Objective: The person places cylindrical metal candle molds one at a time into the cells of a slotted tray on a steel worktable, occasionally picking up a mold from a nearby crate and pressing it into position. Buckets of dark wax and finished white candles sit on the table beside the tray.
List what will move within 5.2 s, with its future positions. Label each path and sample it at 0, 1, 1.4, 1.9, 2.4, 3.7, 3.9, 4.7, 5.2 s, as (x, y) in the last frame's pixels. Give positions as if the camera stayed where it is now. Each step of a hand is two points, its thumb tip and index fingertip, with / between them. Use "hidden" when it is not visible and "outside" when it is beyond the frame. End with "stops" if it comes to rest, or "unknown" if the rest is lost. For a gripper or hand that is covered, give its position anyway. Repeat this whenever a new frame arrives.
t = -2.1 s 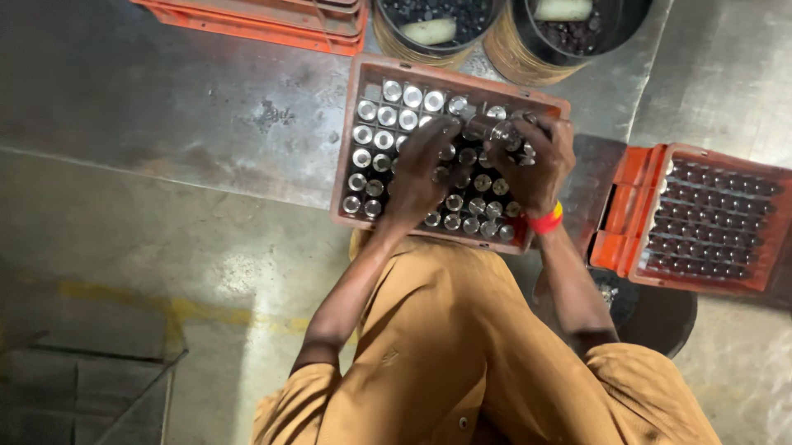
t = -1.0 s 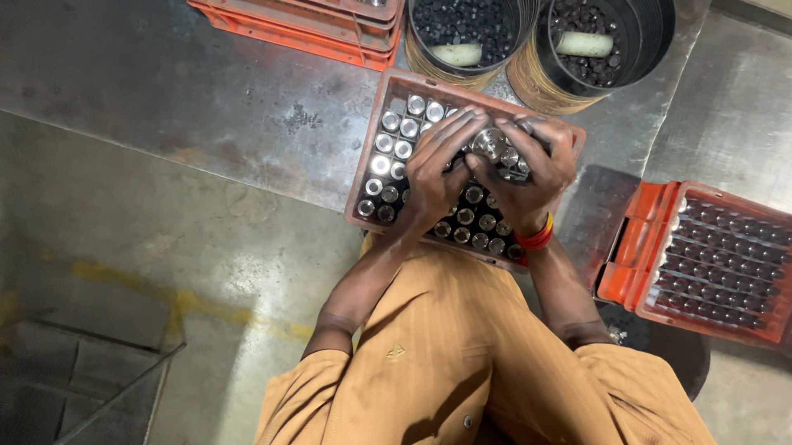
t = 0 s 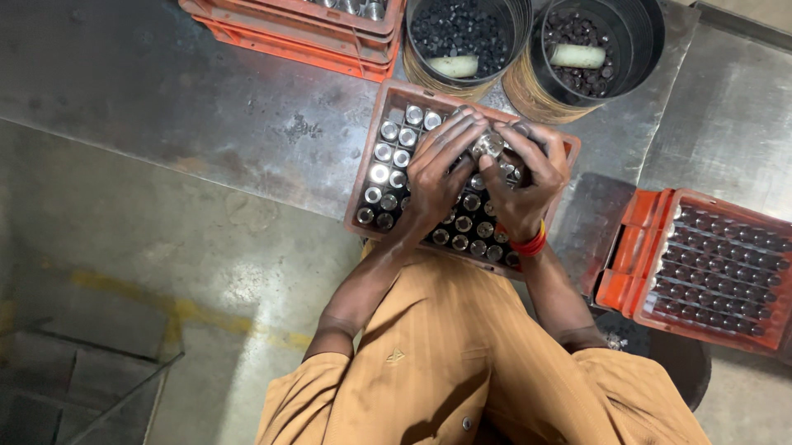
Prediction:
reddish slotted tray of metal cylinders: (460, 179) (460, 179) (460, 179) (460, 179) (460, 179) (431, 182) stops
bunch of metal cylinder molds: (495, 151) (500, 148) (504, 148) (505, 147) (507, 150) outside outside outside outside
left hand: (474, 153)/(479, 123) (481, 150)/(486, 116) (488, 152)/(492, 116) (486, 152)/(492, 115) (487, 154)/(493, 119) (366, 146)/(352, 151) stops
right hand: (484, 160)/(503, 129) (492, 153)/(509, 126) (497, 153)/(512, 126) (498, 154)/(513, 127) (499, 152)/(513, 129) outside outside outside outside

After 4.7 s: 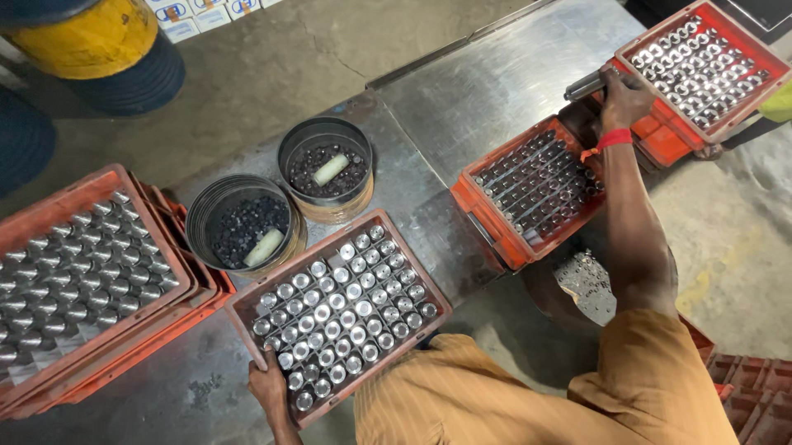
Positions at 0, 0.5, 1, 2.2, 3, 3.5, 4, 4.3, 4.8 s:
reddish slotted tray of metal cylinders: (339, 315) (340, 316) (337, 314) (333, 317) (337, 315) (348, 305) stops
bunch of metal cylinder molds: (589, 85) (585, 89) (628, 117) (725, 188) (701, 174) hidden hidden hidden hidden
right hand: (607, 60)/(614, 72) (603, 65)/(611, 76) (635, 96)/(650, 99) (738, 166)/(756, 178) (738, 144)/(753, 153) (365, 248)/(364, 240) (389, 225)/(386, 219) (377, 234)/(377, 216) (373, 252)/(373, 228)

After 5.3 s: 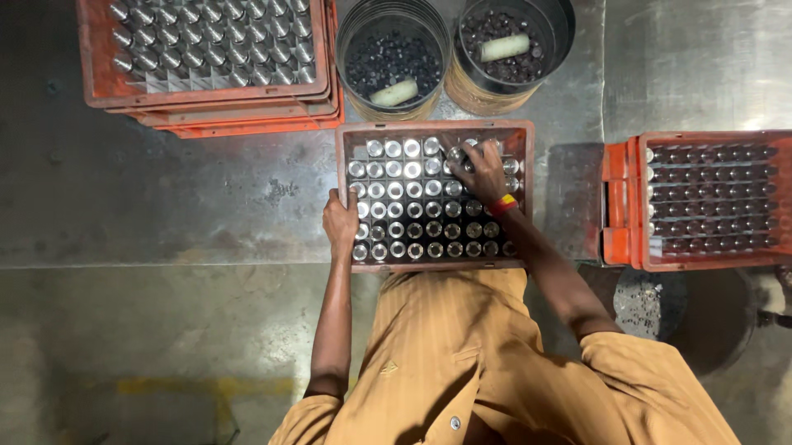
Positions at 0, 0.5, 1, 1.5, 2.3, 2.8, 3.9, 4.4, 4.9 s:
steel cylinder mold: (453, 152) (471, 148) (454, 143) (472, 121) hidden hidden hidden hidden hidden
steel cylinder mold: (374, 148) (374, 148) (374, 148) (374, 148) (374, 148) (374, 148) (375, 147) (373, 145) (505, 142)
left hand: (355, 185)/(343, 194) (352, 185)/(342, 193) (351, 185)/(340, 192) (350, 189)/(337, 192) (360, 197)/(355, 192) (419, 167)/(431, 165) (371, 153)/(363, 138) (379, 136)/(375, 144) (495, 157)/(496, 127)
right hand: (445, 158)/(460, 136) (461, 139)/(463, 122) (438, 140)/(442, 131) (465, 105)/(465, 106) (483, 37)/(475, 32) (492, 103)/(478, 112) (465, 173)/(459, 174) (475, 177)/(470, 177) (517, 178)/(510, 176)

